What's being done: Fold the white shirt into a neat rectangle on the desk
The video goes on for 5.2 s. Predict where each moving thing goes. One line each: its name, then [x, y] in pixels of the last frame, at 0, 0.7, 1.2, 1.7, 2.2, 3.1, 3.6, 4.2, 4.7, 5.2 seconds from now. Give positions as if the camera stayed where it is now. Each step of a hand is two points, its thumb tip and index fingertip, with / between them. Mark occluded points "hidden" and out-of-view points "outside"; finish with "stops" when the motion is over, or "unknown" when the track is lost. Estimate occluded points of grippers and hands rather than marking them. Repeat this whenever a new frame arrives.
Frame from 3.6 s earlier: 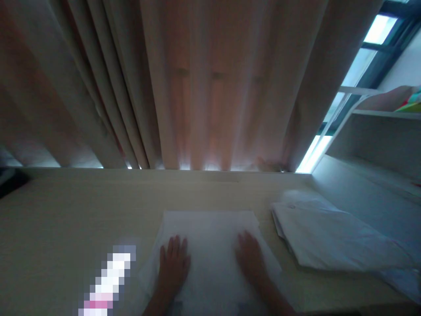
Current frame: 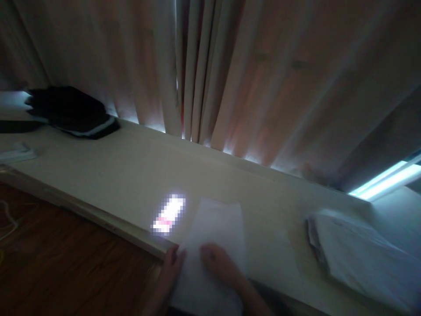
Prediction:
white shirt: [212, 250] [216, 250] [223, 246] [221, 248] [220, 254] [216, 254] [216, 254] [219, 255] [214, 270] [243, 245]
left hand: [181, 251]/[179, 248] [188, 248]/[188, 246] [205, 203]/[204, 206] [203, 199]/[203, 201] [217, 235]/[217, 221] [217, 219]/[215, 208] [189, 261]/[189, 249] [194, 253]/[190, 253] [207, 242]/[206, 245] [216, 218]/[212, 214]
right hand: [205, 255]/[200, 251] [234, 204]/[234, 209] [242, 205]/[240, 207] [241, 204]/[240, 203] [229, 218]/[230, 210] [224, 223]/[227, 213] [219, 248]/[221, 233] [244, 284]/[237, 282] [240, 294]/[229, 281] [271, 243]/[261, 242]

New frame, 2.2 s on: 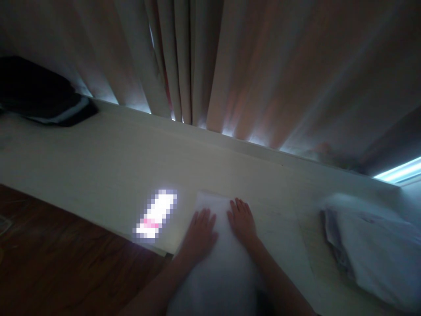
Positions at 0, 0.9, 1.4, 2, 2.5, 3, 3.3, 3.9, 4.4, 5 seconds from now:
white shirt: [219, 255] [214, 254] [214, 254] [217, 256] [210, 279] [246, 257] [250, 248] [242, 239] [239, 234] [243, 238]
left hand: [215, 233]/[215, 217] [215, 215]/[212, 202] [183, 264]/[183, 249] [187, 258]/[184, 255] [200, 252]/[200, 251] [208, 229]/[204, 219] [230, 285]/[225, 277] [206, 217]/[206, 209] [200, 230]/[200, 228] [173, 239]/[173, 232]
right hand: [229, 212]/[231, 202] [224, 218]/[227, 205] [218, 248]/[220, 230] [247, 295]/[239, 285] [242, 310]/[230, 285] [285, 257]/[269, 251] [292, 227]/[287, 221] [238, 251]/[236, 236] [247, 261]/[250, 241] [224, 229]/[225, 213]

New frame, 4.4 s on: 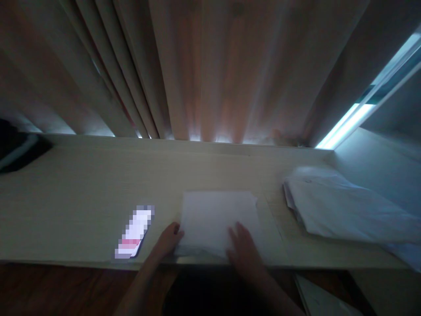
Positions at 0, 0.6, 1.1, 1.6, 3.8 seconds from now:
white shirt: [218, 226] [222, 227] [222, 229] [218, 233] [208, 235]
left hand: [181, 233]/[182, 232] [156, 249]/[156, 243] [167, 249]/[170, 257] [176, 266]/[187, 271] [174, 272]/[174, 268]
right hand: [231, 247]/[230, 228] [204, 225]/[204, 211] [193, 209]/[194, 201] [187, 203]/[187, 202] [179, 199]/[183, 203]

